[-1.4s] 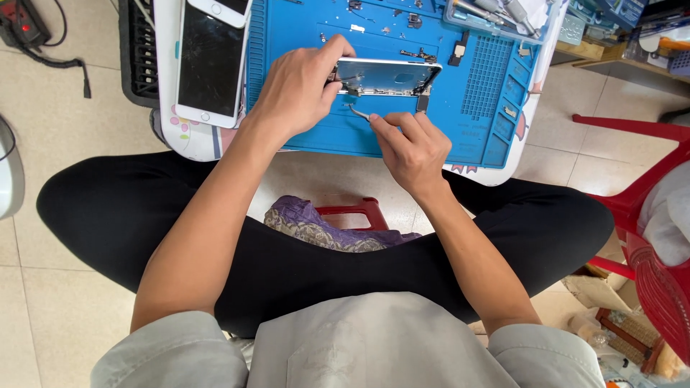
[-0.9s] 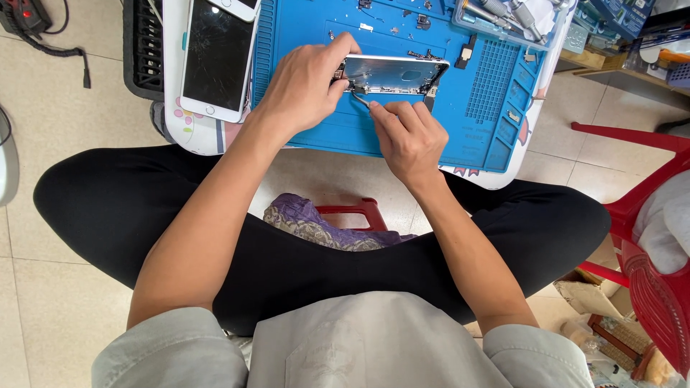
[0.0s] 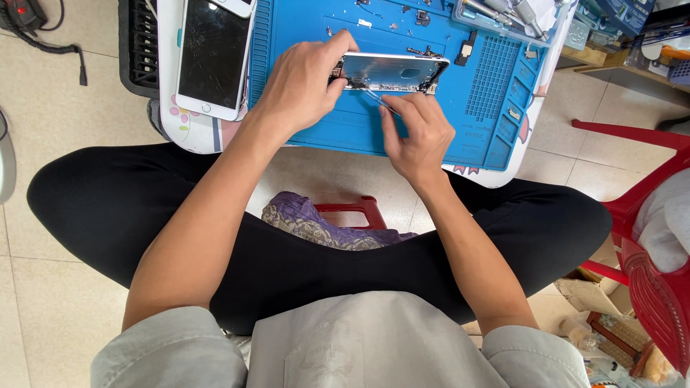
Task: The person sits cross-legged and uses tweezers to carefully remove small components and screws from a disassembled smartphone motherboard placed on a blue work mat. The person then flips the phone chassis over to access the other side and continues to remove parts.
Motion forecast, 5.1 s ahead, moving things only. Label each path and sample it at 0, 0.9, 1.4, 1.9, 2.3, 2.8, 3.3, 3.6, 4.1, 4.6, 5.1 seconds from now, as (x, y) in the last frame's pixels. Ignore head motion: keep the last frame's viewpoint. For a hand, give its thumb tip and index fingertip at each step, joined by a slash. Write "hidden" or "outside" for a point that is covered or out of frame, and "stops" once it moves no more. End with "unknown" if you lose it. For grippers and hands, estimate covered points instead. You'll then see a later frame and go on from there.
curved metal tweezers: (384, 103) (387, 105) (387, 105) (387, 104) (387, 103) (390, 103) (390, 99) (422, 96) (409, 109) (470, 27) outside
right hand: (386, 102)/(384, 99) (385, 104)/(381, 100) (384, 104)/(380, 100) (383, 103)/(380, 99) (385, 103)/(380, 98) (386, 100)/(381, 94) (391, 101)/(385, 96) (434, 107)/(417, 108) (399, 113)/(392, 106) (436, 18)/(439, 11) outside

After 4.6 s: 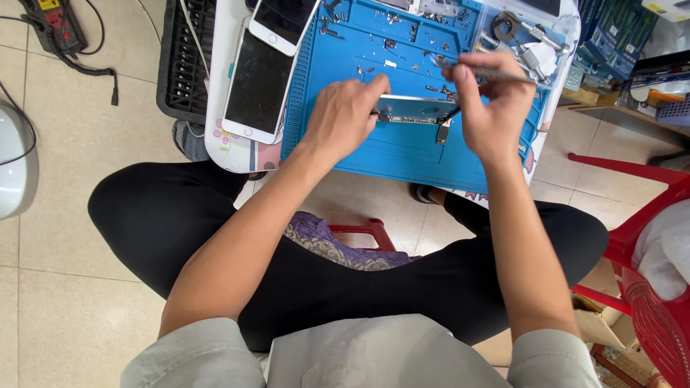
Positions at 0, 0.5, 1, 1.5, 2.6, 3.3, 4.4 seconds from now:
curved metal tweezers: (487, 73) (420, 6) (414, 10) (414, 9) (416, 9) stops
right hand: (459, 65)/(461, 59) (398, 11)/(396, 13) (394, 15)/(395, 13) (395, 14)/(395, 10) (395, 12)/(393, 13) (395, 12)/(393, 12) (400, 13)/(399, 13)

